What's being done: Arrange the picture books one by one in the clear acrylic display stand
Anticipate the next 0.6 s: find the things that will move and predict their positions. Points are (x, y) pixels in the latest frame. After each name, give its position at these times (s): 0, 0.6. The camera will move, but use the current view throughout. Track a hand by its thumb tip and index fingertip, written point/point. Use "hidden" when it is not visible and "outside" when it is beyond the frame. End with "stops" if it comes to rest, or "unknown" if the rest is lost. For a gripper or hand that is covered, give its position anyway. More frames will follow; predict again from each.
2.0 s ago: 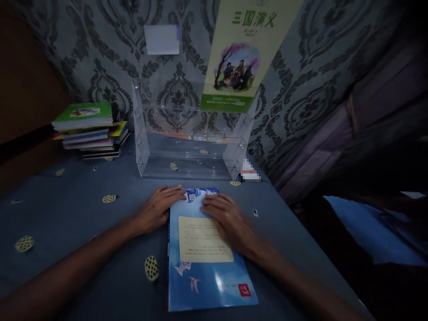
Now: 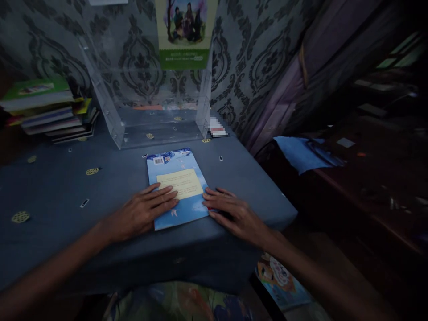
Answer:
left hand: (161, 214)/(180, 201) (173, 199)/(180, 188)
right hand: (210, 213)/(200, 205) (215, 208)/(205, 195)

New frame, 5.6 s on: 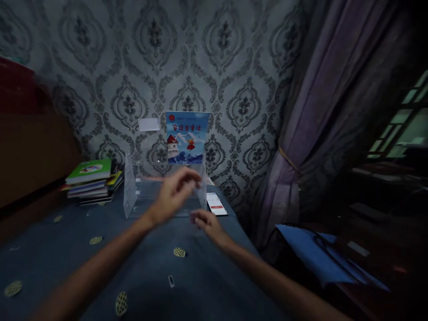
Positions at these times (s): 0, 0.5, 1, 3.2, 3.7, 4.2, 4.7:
green Journey to the West picture book: (90, 169) (90, 169) (90, 169) (89, 170) (79, 166) (74, 243) (82, 250)
right hand: (192, 216)/(190, 213) (182, 253)/(176, 254) (174, 251)/(173, 256) (176, 252)/(176, 255) (175, 252)/(176, 254) (174, 252)/(175, 254) (167, 248)/(167, 254)

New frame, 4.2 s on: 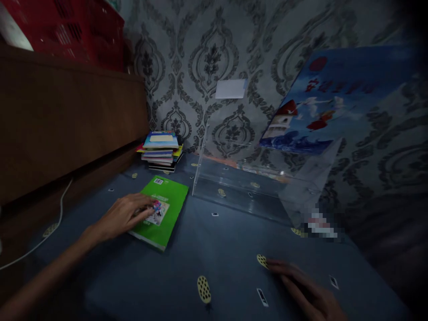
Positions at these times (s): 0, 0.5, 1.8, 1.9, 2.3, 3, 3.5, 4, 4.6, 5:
green Journey to the West picture book: (157, 210) (156, 214) (216, 250) (227, 240) (259, 254) (231, 266) (227, 261) (227, 260) (232, 262) (233, 263)
left hand: (151, 212)/(157, 206) (150, 205)/(150, 195) (221, 210)/(206, 191) (234, 203)/(217, 180) (216, 248)/(220, 241) (200, 240)/(213, 236) (218, 219)/(231, 215) (223, 219)/(236, 219) (230, 222)/(235, 219) (250, 234)/(262, 234)
right hand: (278, 274)/(265, 268) (265, 262)/(255, 264) (249, 241)/(236, 228) (266, 234)/(253, 218) (316, 296)/(300, 282) (265, 260)/(256, 252) (241, 243)/(238, 224) (237, 241)/(237, 222) (277, 244)/(266, 226) (284, 242)/(271, 226)

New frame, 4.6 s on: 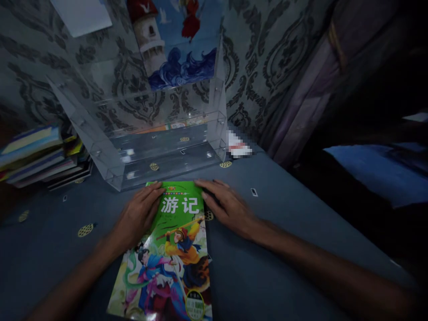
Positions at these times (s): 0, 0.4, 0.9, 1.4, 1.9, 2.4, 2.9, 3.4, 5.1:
left hand: (158, 201)/(166, 192) (179, 200)/(192, 190) (188, 214)/(210, 207) (190, 251)/(216, 245) (193, 318)/(220, 309) (142, 193)/(154, 187) (118, 259)/(140, 245) outside/(129, 303) outside/(193, 308)

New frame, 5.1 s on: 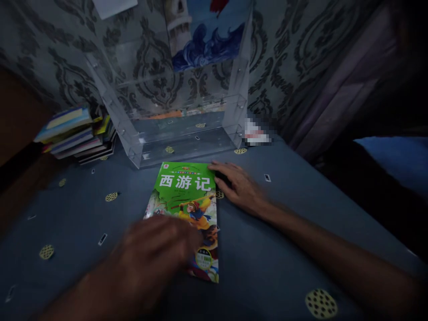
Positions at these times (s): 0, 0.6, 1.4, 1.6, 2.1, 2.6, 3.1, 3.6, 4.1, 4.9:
green Journey to the West picture book: (183, 214) (179, 218) (173, 212) (174, 211) stops
left hand: (182, 265)/(207, 248) (194, 187)/(194, 173) (216, 206)/(212, 189) (216, 206)/(214, 189) (215, 203)/(214, 196) (216, 200)/(212, 200) (217, 201)/(214, 200) (218, 201)/(216, 199) (216, 202)/(217, 200) (215, 205)/(215, 195)
right hand: (215, 179)/(204, 169) (221, 174)/(207, 164) (231, 177)/(216, 175) (233, 179)/(218, 174) (235, 176)/(219, 168) (236, 174)/(221, 168) (236, 175)/(221, 168) (235, 175)/(220, 168) (236, 174)/(221, 168) (235, 180)/(220, 177)

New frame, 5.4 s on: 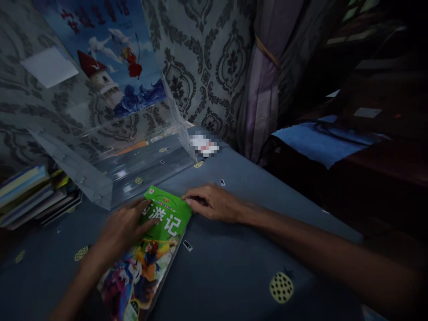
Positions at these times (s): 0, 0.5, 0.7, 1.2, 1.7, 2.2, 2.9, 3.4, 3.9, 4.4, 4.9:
green Journey to the West picture book: (146, 248) (165, 246) (165, 246) (166, 245) (165, 241) (164, 241) (164, 245) (168, 238) (170, 237) (169, 237) (167, 242)
left hand: (154, 216)/(152, 203) (152, 213)/(144, 215) (157, 208)/(158, 200) (172, 203)/(178, 190) (173, 202)/(180, 190) (174, 201)/(182, 187) (176, 203)/(183, 189) (174, 201)/(182, 191) (178, 206)/(185, 193) (178, 210)/(188, 197) (181, 219)/(190, 208)
right hand: (187, 201)/(181, 205) (183, 194)/(174, 192) (184, 199)/(174, 192) (182, 203)/(172, 190) (183, 201)/(173, 190) (184, 200)/(173, 197) (185, 214)/(174, 210) (186, 211)/(177, 208) (187, 213)/(179, 210) (188, 213)/(182, 214) (198, 228)/(187, 224)

